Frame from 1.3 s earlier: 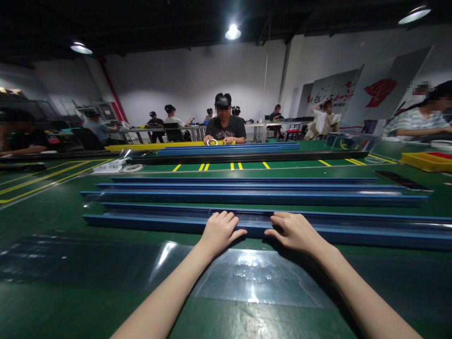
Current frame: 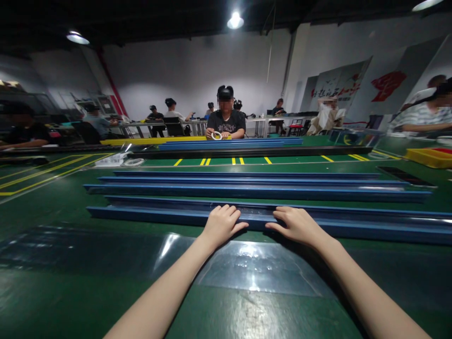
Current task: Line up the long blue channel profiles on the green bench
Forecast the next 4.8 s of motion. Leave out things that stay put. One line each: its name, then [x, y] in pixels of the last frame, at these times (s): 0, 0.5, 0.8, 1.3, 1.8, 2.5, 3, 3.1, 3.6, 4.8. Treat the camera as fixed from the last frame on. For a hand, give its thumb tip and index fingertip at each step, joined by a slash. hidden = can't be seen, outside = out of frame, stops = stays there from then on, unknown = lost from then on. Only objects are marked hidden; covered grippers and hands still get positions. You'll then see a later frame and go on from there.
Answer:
long blue channel profile: [284, 218] [286, 217] [287, 218] [287, 218] [288, 218] [287, 219] [287, 217] [290, 218] [304, 219] [308, 219]
right hand: [268, 223]/[276, 224] [268, 223]/[276, 223] [267, 223]/[276, 224] [268, 223]/[276, 224] [267, 223]/[276, 224] [261, 224]/[267, 221] [262, 221]/[269, 221] [264, 221]/[273, 222] [283, 222]/[294, 224] [263, 221]/[272, 223]

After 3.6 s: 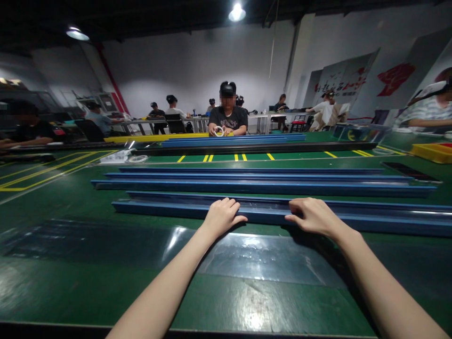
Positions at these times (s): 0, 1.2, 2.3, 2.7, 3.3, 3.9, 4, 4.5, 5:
long blue channel profile: [308, 213] [311, 213] [311, 213] [311, 212] [311, 212] [301, 213] [300, 214] [295, 212] [291, 211]
left hand: [248, 220]/[235, 213] [248, 219]/[237, 212] [247, 218]/[236, 212] [249, 218]/[236, 212] [249, 218]/[236, 212] [247, 221]/[241, 213] [245, 222]/[240, 212] [226, 220]/[223, 209] [219, 218]/[213, 209]
right hand: [287, 216]/[297, 218] [266, 215]/[275, 217] [266, 216]/[275, 216] [266, 215]/[274, 216] [266, 216]/[274, 216] [266, 214]/[273, 217] [265, 214]/[273, 217] [251, 213]/[262, 218] [237, 217]/[249, 214]

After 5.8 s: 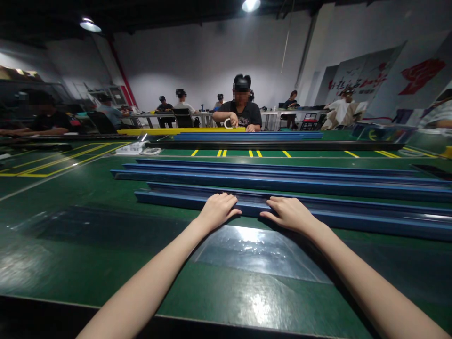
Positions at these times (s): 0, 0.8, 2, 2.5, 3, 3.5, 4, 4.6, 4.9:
long blue channel profile: [331, 213] [330, 213] [329, 213] [330, 212] [331, 213] [349, 214] [349, 216] [351, 215] [364, 216]
right hand: [262, 213]/[268, 210] [262, 213]/[267, 209] [262, 213]/[267, 209] [264, 212]/[269, 212] [268, 211]/[272, 212] [289, 215]/[297, 217] [264, 215]/[275, 212] [263, 212]/[272, 212] [275, 213]/[286, 216]

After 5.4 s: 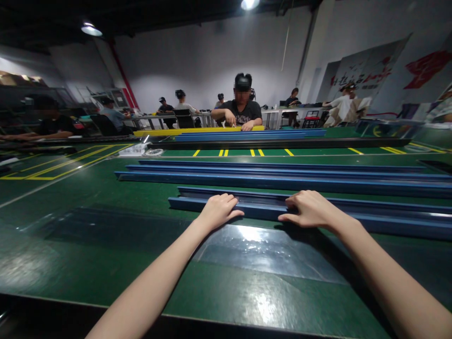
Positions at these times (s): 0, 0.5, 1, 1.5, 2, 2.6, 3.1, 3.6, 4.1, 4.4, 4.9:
right hand: [280, 216]/[293, 214] [271, 219]/[274, 210] stops

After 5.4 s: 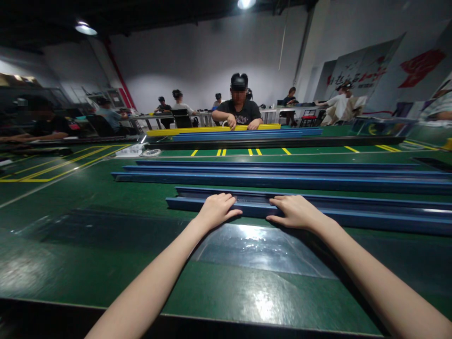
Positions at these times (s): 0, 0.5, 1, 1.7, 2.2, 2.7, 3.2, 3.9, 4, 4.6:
long blue channel profile: [371, 214] [372, 214] [372, 214] [370, 212] [364, 211] [376, 213] [376, 214] [383, 215] stops
right hand: [268, 217]/[272, 209] [269, 217]/[271, 208] [269, 217]/[272, 209] [263, 211]/[271, 209] [260, 207]/[270, 207] [273, 209]/[288, 212] [275, 209]/[291, 212] [273, 210]/[286, 213] stops

